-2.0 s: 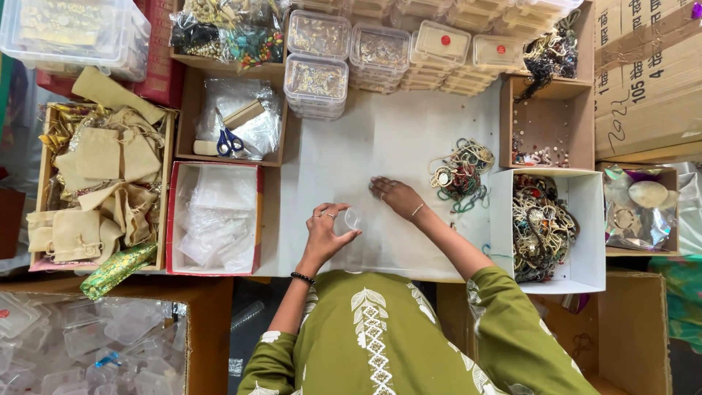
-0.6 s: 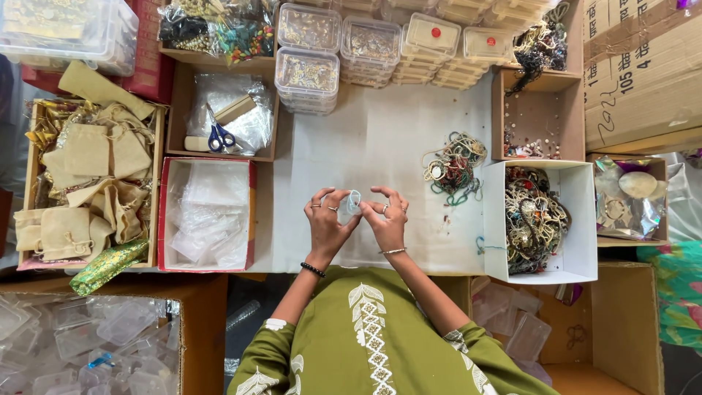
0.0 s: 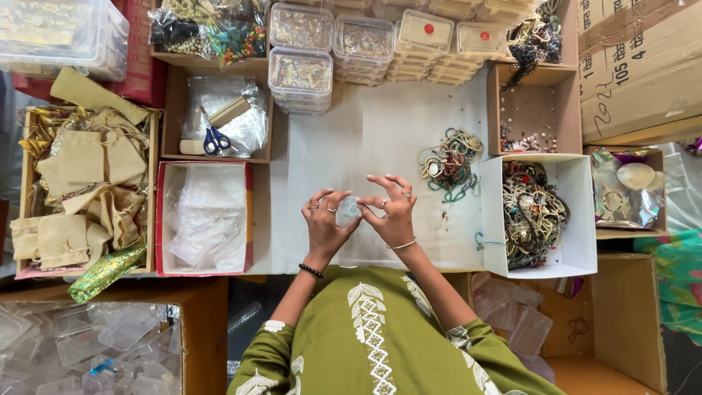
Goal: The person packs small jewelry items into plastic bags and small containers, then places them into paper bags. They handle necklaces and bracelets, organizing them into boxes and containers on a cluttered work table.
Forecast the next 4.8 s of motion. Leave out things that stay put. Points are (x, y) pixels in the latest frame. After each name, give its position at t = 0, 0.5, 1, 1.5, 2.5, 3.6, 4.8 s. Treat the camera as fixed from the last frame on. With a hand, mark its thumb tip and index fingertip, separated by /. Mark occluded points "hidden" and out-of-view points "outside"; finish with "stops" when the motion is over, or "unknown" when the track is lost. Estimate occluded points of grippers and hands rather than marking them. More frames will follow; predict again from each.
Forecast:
small clear plastic bag: (349, 210) (355, 211) (393, 204) (355, 216) (352, 213) (371, 212) (373, 212)
coiled teal bead strand: (352, 207) (358, 209) (396, 210) (356, 222) (353, 214) (374, 214) (376, 213)
left hand: (359, 217)/(347, 193) (362, 218)/(353, 196) (349, 217)/(344, 190) (353, 211)/(358, 210) (342, 208)/(338, 205) (339, 219)/(317, 204) (174, 157)/(140, 145)
right hand: (360, 210)/(360, 202) (356, 217)/(357, 213) (414, 201)/(410, 182) (365, 212)/(368, 194) (365, 205)/(366, 205) (381, 206)/(378, 203) (384, 204)/(380, 203)

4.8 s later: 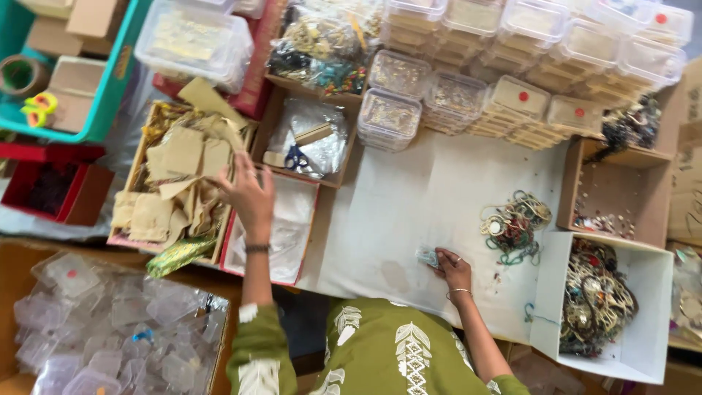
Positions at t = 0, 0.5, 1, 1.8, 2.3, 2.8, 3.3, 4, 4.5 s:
small clear plastic bag: (428, 258) (445, 257) (435, 262) hidden hidden hidden hidden hidden hidden
left hand: (268, 169)/(244, 153) (414, 260)/(417, 251) (427, 252)/(427, 247) (446, 257)/(447, 251) (415, 242)/(410, 225) (418, 252)/(420, 246) (427, 258)/(433, 255) (427, 230)/(424, 227) (430, 221)/(405, 216)
right hand: (440, 253)/(436, 250) (448, 260)/(458, 250) (445, 264)/(445, 262) (449, 254)/(452, 247) (438, 267)/(447, 254) (455, 279)/(439, 255) (452, 265)/(444, 255) (447, 232)/(449, 233) (422, 245)/(422, 240)

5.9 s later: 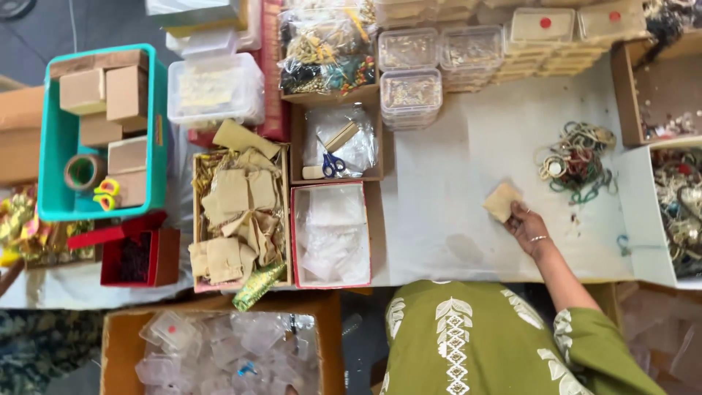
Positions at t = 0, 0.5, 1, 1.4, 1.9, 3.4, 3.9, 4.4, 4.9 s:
beige cloth pouch: (502, 201) (504, 207) (505, 208) (489, 258) (521, 248) (508, 224) (509, 221) (509, 218) (501, 219)
clear plastic case with red sticker: hidden hidden (237, 344) (394, 206) (468, 207) (518, 201) (541, 210) (518, 203) (512, 203)
right hand: (514, 202)/(509, 201) (516, 209)/(512, 209) (516, 211)/(512, 210) (495, 245)/(477, 248) (531, 233)/(504, 230) (516, 219)/(511, 211) (524, 226)/(529, 213) (520, 216)/(557, 186) (516, 208)/(517, 203)

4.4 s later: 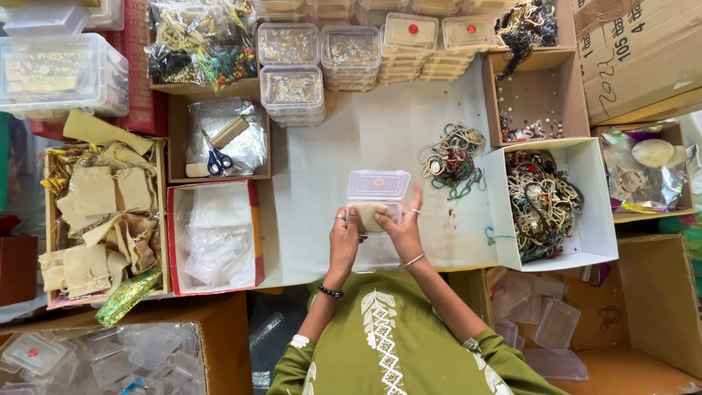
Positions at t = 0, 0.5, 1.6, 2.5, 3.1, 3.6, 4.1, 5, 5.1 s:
clear plastic case with red sticker: (376, 202) (374, 200) (370, 212) (361, 205) (450, 111) (481, 14) (479, 7) stops
cream bead necklace: hidden hidden hidden hidden hidden (467, 133) (467, 133) (493, 130) (473, 138)
left hand: (354, 208)/(360, 213) (363, 211)/(359, 209) (350, 216)/(346, 194) (352, 217)/(338, 194) (348, 212)/(349, 203) (342, 209)/(346, 201) (347, 210)/(352, 202) (351, 214)/(357, 208) (351, 214)/(356, 208)
right hand: (377, 215)/(407, 184) (381, 205)/(384, 200) (396, 209)/(384, 205) (381, 219)/(373, 197) (432, 132)/(438, 111) (496, 55)/(496, 18) (474, 84)/(483, 56) (528, 121)/(528, 119) (499, 151)/(499, 146)

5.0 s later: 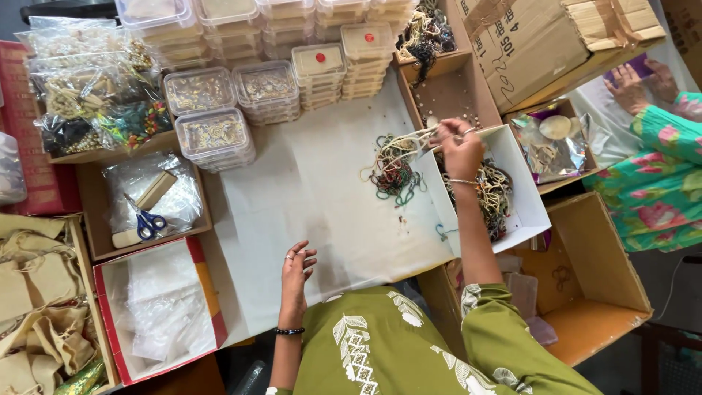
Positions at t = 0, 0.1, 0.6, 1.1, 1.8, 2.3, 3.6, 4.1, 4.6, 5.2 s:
cream bead necklace: (410, 143) (389, 149) stops
green bead necklace: (404, 193) (404, 193) (408, 193) (377, 200) (284, 218) (278, 219) (300, 190) (305, 206) (290, 196) (302, 209)
left hand: (302, 251)/(307, 243) (302, 251)/(307, 243) (302, 252)/(307, 244) (348, 235)/(339, 209) (290, 221)/(299, 216) (304, 210)/(318, 211) (275, 191)/(305, 187) (286, 193)/(309, 207) (299, 201)/(295, 193) (311, 217)/(304, 209)
right hand: (438, 128)/(437, 126) (423, 158)/(422, 154) (410, 192)/(411, 190) (396, 187)/(392, 190) (333, 256)/(332, 226) (377, 204)/(398, 180) (311, 189)/(310, 184) (310, 188)/(308, 183) (306, 198)/(305, 190) (307, 210)/(283, 192)

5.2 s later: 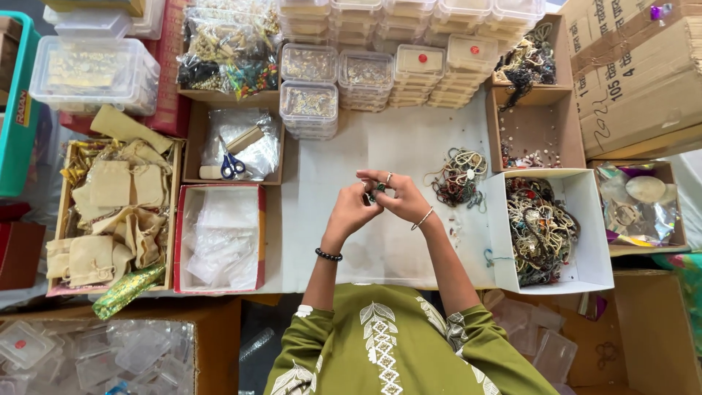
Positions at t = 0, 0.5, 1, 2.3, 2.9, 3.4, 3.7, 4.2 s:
green bead necklace: (375, 191) (369, 193) (371, 194) (391, 205) (334, 215) (325, 219) (320, 222) (311, 226)
small clear plastic bag: hidden hidden hidden (223, 245) (267, 223) (276, 216) (185, 260) (274, 230)
small clear plastic bag: hidden hidden hidden hidden (270, 224) (329, 211) (238, 244) hidden
left hand: (379, 201)/(375, 193) (370, 200)/(363, 182) (371, 197)/(364, 160) (217, 251)/(213, 242) (272, 230)/(271, 229) (284, 228)/(282, 225) (192, 267)/(188, 262) (282, 235)/(278, 234)
right hand: (378, 194)/(363, 170) (376, 203)/(371, 180) (375, 201)/(373, 183) (383, 210)/(382, 202) (332, 227)/(329, 221) (338, 212)/(338, 212) (254, 235)/(252, 237) (293, 234)/(293, 229)

